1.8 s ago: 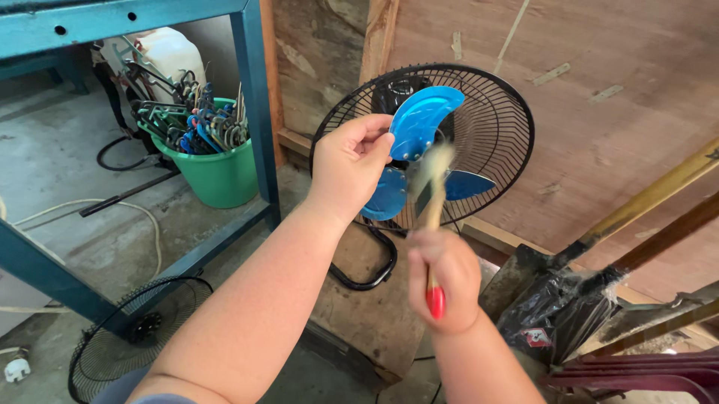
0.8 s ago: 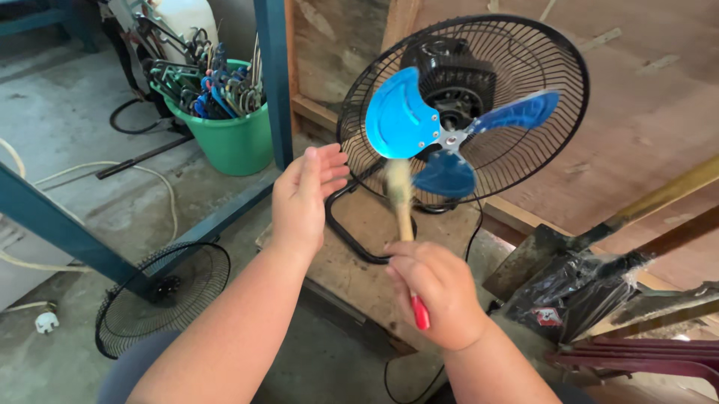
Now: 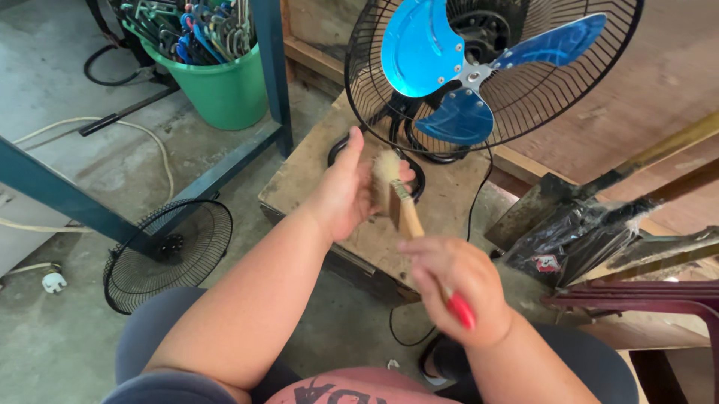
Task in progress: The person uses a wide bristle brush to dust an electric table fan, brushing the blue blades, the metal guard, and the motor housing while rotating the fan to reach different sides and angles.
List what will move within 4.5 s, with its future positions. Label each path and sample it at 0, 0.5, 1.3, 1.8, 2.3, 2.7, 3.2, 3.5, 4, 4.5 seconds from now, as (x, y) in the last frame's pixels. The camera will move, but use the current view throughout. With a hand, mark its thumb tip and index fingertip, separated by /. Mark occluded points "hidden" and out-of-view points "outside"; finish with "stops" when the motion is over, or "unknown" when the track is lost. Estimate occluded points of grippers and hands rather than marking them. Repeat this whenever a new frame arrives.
wide bristle brush with red-tipped wooden handle: (409, 213) (453, 210) (454, 210) (459, 199) (504, 206) (505, 204) (517, 210) (537, 206) (518, 226) (522, 226)
left hand: (350, 129)/(404, 164) (360, 138)/(407, 180) (351, 135)/(404, 173) (360, 145)/(403, 175) (363, 152)/(362, 164) (347, 146)/(358, 156) (336, 151)/(348, 161) (336, 149)/(348, 158) (345, 155)/(354, 164) (406, 200)/(417, 182)
right hand: (427, 264)/(430, 257) (476, 221)/(472, 227) (479, 220)/(478, 226) (475, 217)/(477, 217) (527, 204)/(527, 207) (559, 209)/(559, 213) (560, 215)/(550, 226) (585, 208)/(573, 214) (502, 221)/(497, 223) (590, 255)/(572, 244)

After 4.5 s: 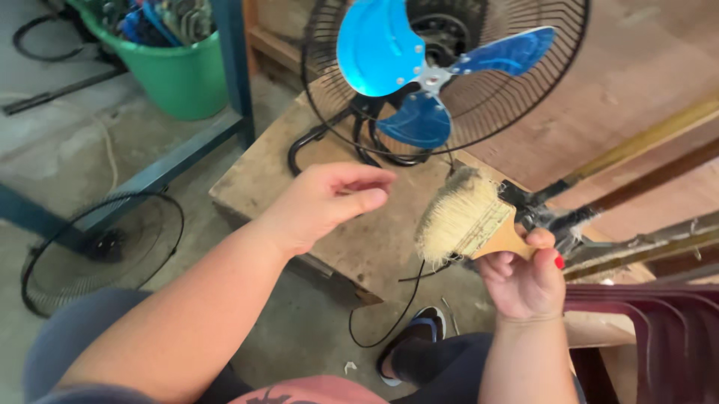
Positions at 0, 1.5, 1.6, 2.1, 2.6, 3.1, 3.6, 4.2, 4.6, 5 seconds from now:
wide bristle brush with red-tipped wooden handle: (491, 229) (465, 228) (463, 226) (443, 231) (436, 229) (443, 228) (457, 216) (461, 215) (441, 208) (484, 194)
left hand: (379, 199)/(390, 182) (297, 202)/(297, 190) (299, 197)/(296, 189) (373, 202)/(377, 178) (360, 177)/(359, 174) (363, 182)/(357, 184) (349, 169)/(345, 157) (356, 174)/(358, 159) (375, 200)/(374, 192) (330, 134)/(332, 110)
right hand: (552, 258)/(537, 248) (535, 248)/(518, 243) (532, 247)/(517, 241) (507, 245)/(490, 239) (503, 242)/(486, 240) (508, 243)/(492, 234) (523, 238)/(505, 230) (523, 238)/(503, 234) (509, 238)/(488, 226) (514, 249)/(520, 225)

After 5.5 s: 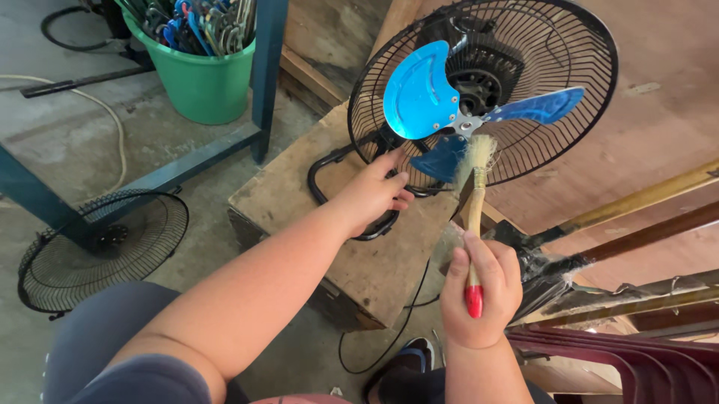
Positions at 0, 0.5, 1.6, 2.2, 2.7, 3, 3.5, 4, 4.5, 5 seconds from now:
wide bristle brush with red-tipped wooden handle: (475, 206) (472, 211) (481, 212) (588, 152) (615, 142) (449, 211) (518, 223) (481, 220) (505, 240) (621, 224)
black table fan with blue blades: (465, 114) (467, 105) (463, 106) (472, 117) (488, 117) (482, 110) (480, 113) (469, 112) (476, 112) (476, 112)
left hand: (405, 175)/(406, 150) (356, 141)/(369, 127) (376, 134)/(387, 122) (381, 138)/(378, 123) (384, 149)/(379, 138) (383, 147)/(376, 140) (386, 144)/(380, 137) (381, 145)/(375, 138) (371, 143)/(355, 139) (369, 128)/(350, 88)
right hand: (459, 248)/(469, 234) (456, 261)/(467, 248) (528, 222)/(523, 222) (552, 203)/(570, 195) (547, 197)/(587, 177) (428, 270)/(445, 256) (492, 263)/(503, 254) (462, 261)/(471, 251) (531, 289)/(541, 274) (657, 278)/(658, 262)

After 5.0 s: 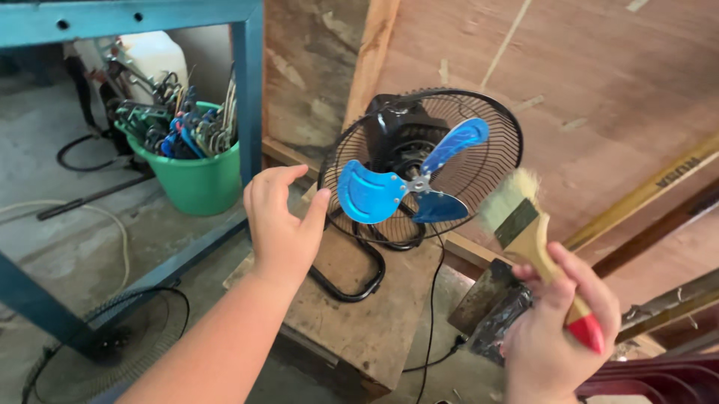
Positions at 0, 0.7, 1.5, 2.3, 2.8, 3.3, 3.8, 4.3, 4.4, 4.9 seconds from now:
wide bristle brush with red-tipped wooden handle: (531, 241) (564, 230) (580, 213) (565, 189) (594, 227) (576, 246) (564, 243) (535, 205) (518, 191) (478, 150)
black table fan with blue blades: (413, 173) (436, 166) (429, 170) (413, 182) (408, 181) (410, 181) (410, 183) (398, 182) stops
left hand: (324, 197)/(302, 170) (392, 189)/(381, 173) (351, 169)/(351, 149) (378, 230)/(367, 192) (343, 164)/(400, 89) (358, 167)/(405, 114) (353, 174)/(398, 109) (357, 198)/(365, 107) (356, 199)/(364, 108) (367, 205)/(373, 133)
right hand: (566, 281)/(567, 267) (619, 259)/(625, 259) (588, 226)/(595, 216) (605, 219)/(613, 213) (684, 291)/(657, 269) (680, 308)/(647, 293) (653, 298)/(633, 282) (603, 231)/(606, 233) (585, 207)/(589, 206) (485, 134)/(493, 133)

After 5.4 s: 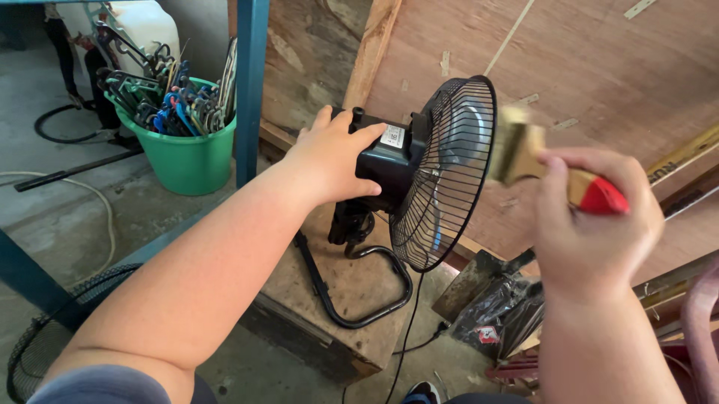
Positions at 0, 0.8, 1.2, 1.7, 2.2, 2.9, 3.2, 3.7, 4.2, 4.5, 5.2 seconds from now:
wide bristle brush with red-tipped wooden handle: (537, 159) (488, 289) (434, 259) (465, 226) (495, 235) (460, 239) (454, 239) (457, 237) (443, 191) (440, 162) (446, 223)
black table fan with blue blades: (409, 173) (406, 177) (402, 172) (400, 169) (393, 171) (393, 171) (393, 171) (380, 173) (390, 168) (393, 166) (398, 171)
left hand: (374, 195)/(383, 125) (369, 177)/(361, 138) (365, 174)/(362, 134) (364, 174)/(360, 134) (368, 171)/(356, 137) (448, 329)/(414, 271) (453, 312)/(414, 260) (454, 307)/(422, 251) (453, 290)/(422, 242) (448, 287)/(422, 241) (446, 285)/(426, 244)
right hand: (561, 158)/(568, 165) (523, 300)/(528, 299) (433, 290)/(438, 286) (459, 272)/(465, 270) (528, 273)/(539, 271) (489, 273)/(500, 266) (482, 273)/(489, 267) (489, 278)/(494, 275) (463, 223)/(472, 220) (453, 200)/(459, 194) (465, 272)/(473, 269)

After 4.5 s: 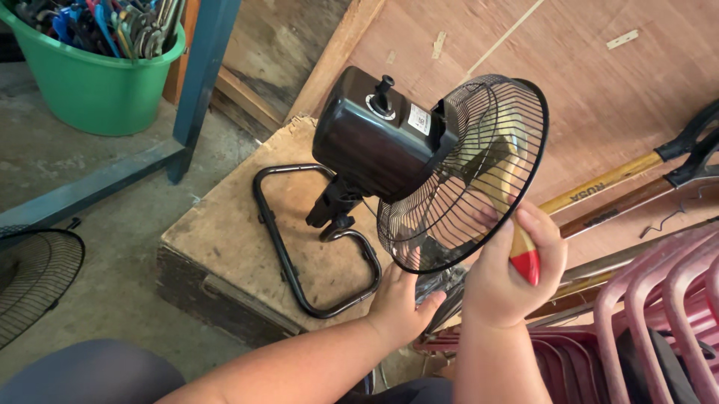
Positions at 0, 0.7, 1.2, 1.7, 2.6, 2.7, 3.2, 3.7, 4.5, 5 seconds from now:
wide bristle brush with red-tipped wooden handle: (503, 180) (491, 244) (480, 257) (488, 261) (478, 227) (479, 223) (493, 277) (597, 179) (556, 125) (558, 144)
left hand: (439, 296)/(416, 246) (434, 294)/(417, 249) (440, 301)/(421, 248) (460, 307)/(441, 245) (449, 285)/(427, 233) (449, 285)/(427, 233) (448, 283)/(429, 231) (447, 285)/(429, 234) (450, 288)/(431, 235) (454, 287)/(435, 235)
right hand: (506, 222)/(525, 219) (506, 297)/(524, 298) (491, 304)/(508, 304) (497, 310)/(513, 312) (472, 277)/(487, 277) (478, 274)/(493, 274) (514, 339)/(530, 347) (699, 214)/(666, 209) (631, 68)/(626, 77) (625, 95)/(626, 101)

